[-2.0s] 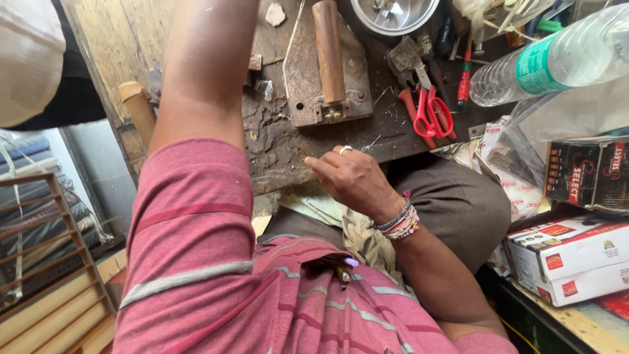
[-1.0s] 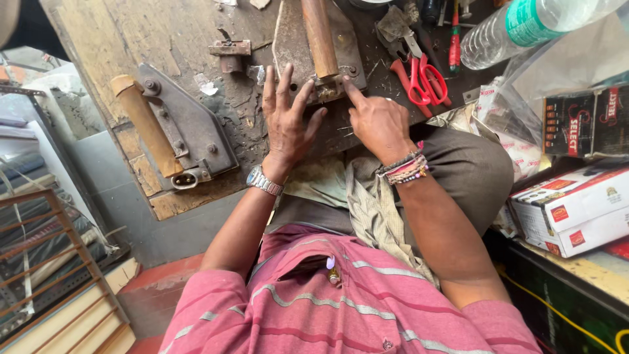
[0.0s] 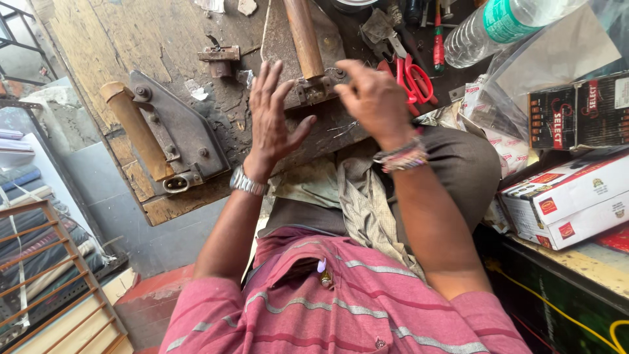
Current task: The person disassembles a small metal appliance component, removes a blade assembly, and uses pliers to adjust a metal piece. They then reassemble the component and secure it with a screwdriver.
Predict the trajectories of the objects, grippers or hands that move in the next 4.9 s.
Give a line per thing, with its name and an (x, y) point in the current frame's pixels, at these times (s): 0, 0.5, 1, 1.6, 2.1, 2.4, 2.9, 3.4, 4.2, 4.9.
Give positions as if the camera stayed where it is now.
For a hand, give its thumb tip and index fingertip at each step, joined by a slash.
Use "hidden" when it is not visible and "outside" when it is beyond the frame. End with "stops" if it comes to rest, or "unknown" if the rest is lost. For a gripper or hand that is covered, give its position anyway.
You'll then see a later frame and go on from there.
thin whitish mica piece: (209, 5) (209, 5) (209, 5) outside (326, 52) (335, 62) (319, 83) (319, 88) (319, 93) (320, 94)
left hand: (311, 114)/(292, 79) (300, 136)/(269, 110) (289, 121)/(263, 95) outside (318, 71)/(317, 60) (321, 77)/(314, 47) (313, 84)/(311, 75) (310, 90)/(303, 86) (315, 93)/(306, 84) (308, 97)/(310, 94)
right hand: (337, 87)/(341, 68) (369, 80)/(368, 69) (370, 98)/(366, 82) (349, 88)/(347, 78) (346, 52)/(331, 62) (343, 58)/(337, 53) (329, 77)/(324, 70) (325, 85)/(327, 70) (331, 85)/(332, 76) (336, 102)/(324, 92)

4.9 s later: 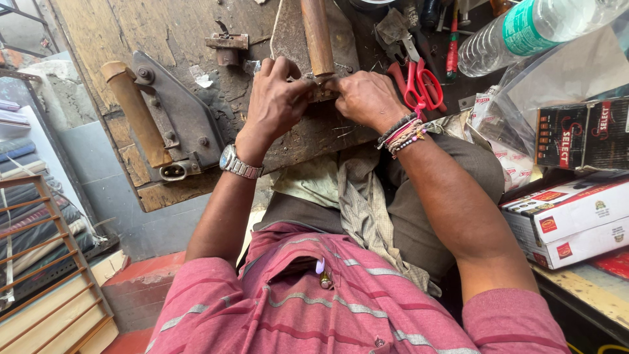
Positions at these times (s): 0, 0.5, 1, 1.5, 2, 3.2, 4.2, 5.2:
small metal and ceramic iron connector socket: (227, 46) (227, 46) (227, 46) (227, 46) (229, 46) hidden (271, 38) (262, 75)
red-handled pliers: (396, 57) (396, 57) (396, 57) (396, 57) (396, 57) (396, 57) (407, 77) (401, 119)
red-handled scissors: (419, 75) (419, 75) (419, 75) (419, 75) (419, 75) (419, 75) (443, 83) (411, 87)
left hand: (311, 90)/(313, 86) (314, 91)/(310, 85) (319, 85)/(311, 78) (317, 80)/(310, 74) (221, 40)/(225, 45) unknown
right hand: (339, 97)/(328, 86) (329, 85)/(337, 69) (316, 75)/(330, 72) (315, 78)/(331, 75) (353, 62)/(355, 43) (392, 95)/(424, 58) (401, 84)/(407, 85) (424, 79)/(419, 77)

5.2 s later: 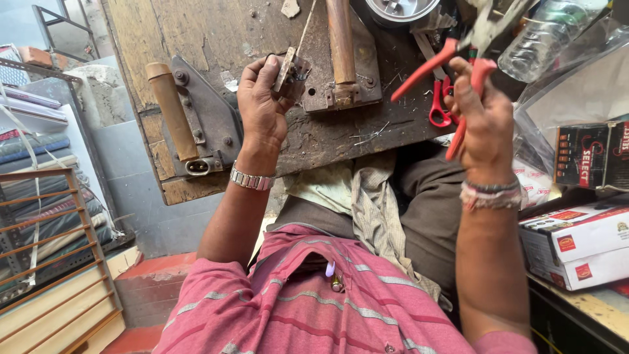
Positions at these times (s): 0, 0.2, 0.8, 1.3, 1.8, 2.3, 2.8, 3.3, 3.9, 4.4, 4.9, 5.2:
small metal and ceramic iron connector socket: (290, 73) (291, 73) (309, 80) (309, 79) (296, 80) (289, 74) (300, 80) (289, 98) (284, 108) (314, 131) (320, 136) (321, 138)
red-handled pliers: (464, 61) (422, 94) (349, 118) (346, 119) (334, 113) (332, 139) (336, 136) (336, 122) (401, 97) stops
left hand: (270, 60)/(271, 60) (272, 57)/(274, 56) (301, 63)/(300, 60) (308, 63)/(302, 62) (287, 63)/(283, 62) (272, 61)/(271, 54) (279, 74)/(280, 60) (283, 82)/(275, 83) (272, 100)/(268, 97) (305, 126)/(300, 124) (310, 128)/(305, 127) (312, 130)/(308, 129)
right hand: (458, 83)/(453, 82) (411, 148)/(414, 131) (356, 168)/(341, 139) (355, 164)/(341, 141) (351, 154)/(345, 127) (360, 184)/(330, 164) (364, 175)/(344, 167) (353, 149)/(345, 131) (394, 132)/(408, 110) (327, 132)/(329, 129) (329, 134)/(329, 136) (327, 137)/(332, 136)

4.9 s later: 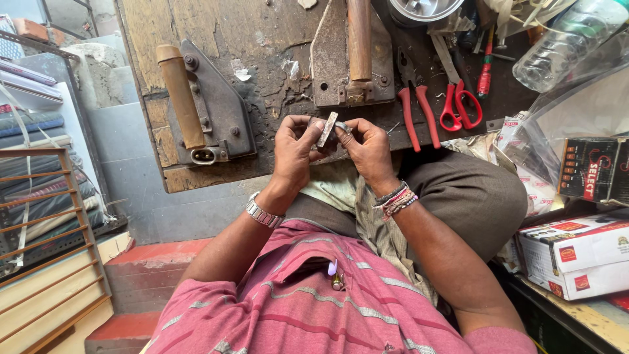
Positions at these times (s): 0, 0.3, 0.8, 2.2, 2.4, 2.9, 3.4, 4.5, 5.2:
small metal and ceramic iron connector socket: (327, 131) (328, 132) (330, 133) (332, 135) (335, 137) (338, 140) (340, 139) (341, 139) (344, 144)
left hand: (318, 122)/(312, 120) (320, 123)/(315, 122) (321, 124)/(316, 122) (324, 126)/(318, 123) (327, 129)/(320, 125) (332, 132)/(324, 127) (334, 132)/(326, 127) (334, 134)/(326, 128) (339, 139)/(330, 133)
right hand: (337, 129)/(337, 131) (335, 132)/(339, 132) (336, 134)/(338, 134) (340, 136)/(341, 136) (342, 138)/(343, 136) (347, 141)/(347, 141) (347, 139)/(347, 140) (351, 141)/(348, 141) (356, 145)/(353, 141)

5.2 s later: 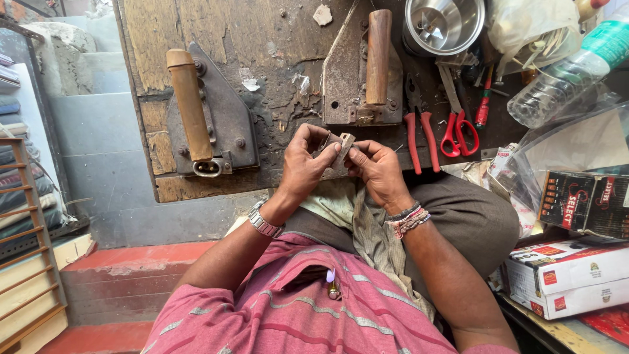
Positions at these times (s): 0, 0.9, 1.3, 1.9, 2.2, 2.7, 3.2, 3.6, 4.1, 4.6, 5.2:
small metal and ceramic iron connector socket: (341, 150) (336, 149) (331, 146) (329, 143) (332, 143) (329, 142) (317, 141) (308, 131) (311, 139) (295, 129) (321, 149)
left hand: (337, 145)/(327, 139) (329, 138)/(322, 135) (325, 134)/(319, 133) (321, 131)/(315, 129) (324, 132)/(318, 132) (322, 132)/(316, 132) (307, 128)/(302, 129) (299, 121)/(296, 120) (303, 126)/(300, 126) (281, 119)/(287, 121) (310, 135)/(308, 138)
right hand: (353, 152)/(349, 148) (341, 152)/(343, 150) (345, 149)/(347, 141) (342, 150)/(347, 148) (341, 150)/(346, 143) (339, 151)/(343, 144) (340, 153)/(347, 136) (346, 147)/(351, 143) (356, 142)/(359, 138) (344, 148)/(347, 130) (333, 157)/(337, 153)

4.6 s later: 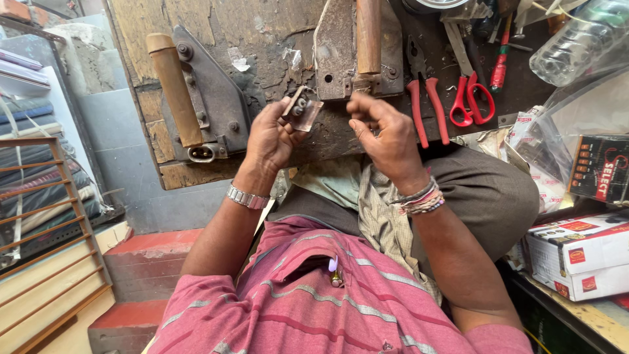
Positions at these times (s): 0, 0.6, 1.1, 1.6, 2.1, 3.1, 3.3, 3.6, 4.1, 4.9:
small metal and ceramic iron connector socket: (301, 108) (327, 128) (307, 99) (304, 77) (310, 67) (313, 69) (313, 69) (314, 69) (307, 75) (306, 70)
red-handled pliers: (423, 85) (423, 85) (420, 80) (412, 96) (338, 132) (337, 137) (337, 136) (338, 136) (339, 123) (328, 137)
left hand: (284, 99)/(291, 101) (315, 114)/(315, 117) (291, 82)/(297, 82) (287, 64)/(289, 57) (291, 57)/(291, 47) (293, 65)/(292, 48) (293, 65)/(292, 48) (294, 64)/(294, 49) (295, 65)/(289, 55) (282, 62)/(283, 48)
right hand: (349, 125)/(351, 105) (339, 135)/(343, 130) (410, 119)/(430, 96) (395, 134)/(393, 130) (347, 164)/(334, 157) (354, 168)/(335, 162) (355, 170)/(337, 166) (352, 171)/(342, 169) (355, 156)/(340, 132) (351, 178)/(324, 159)

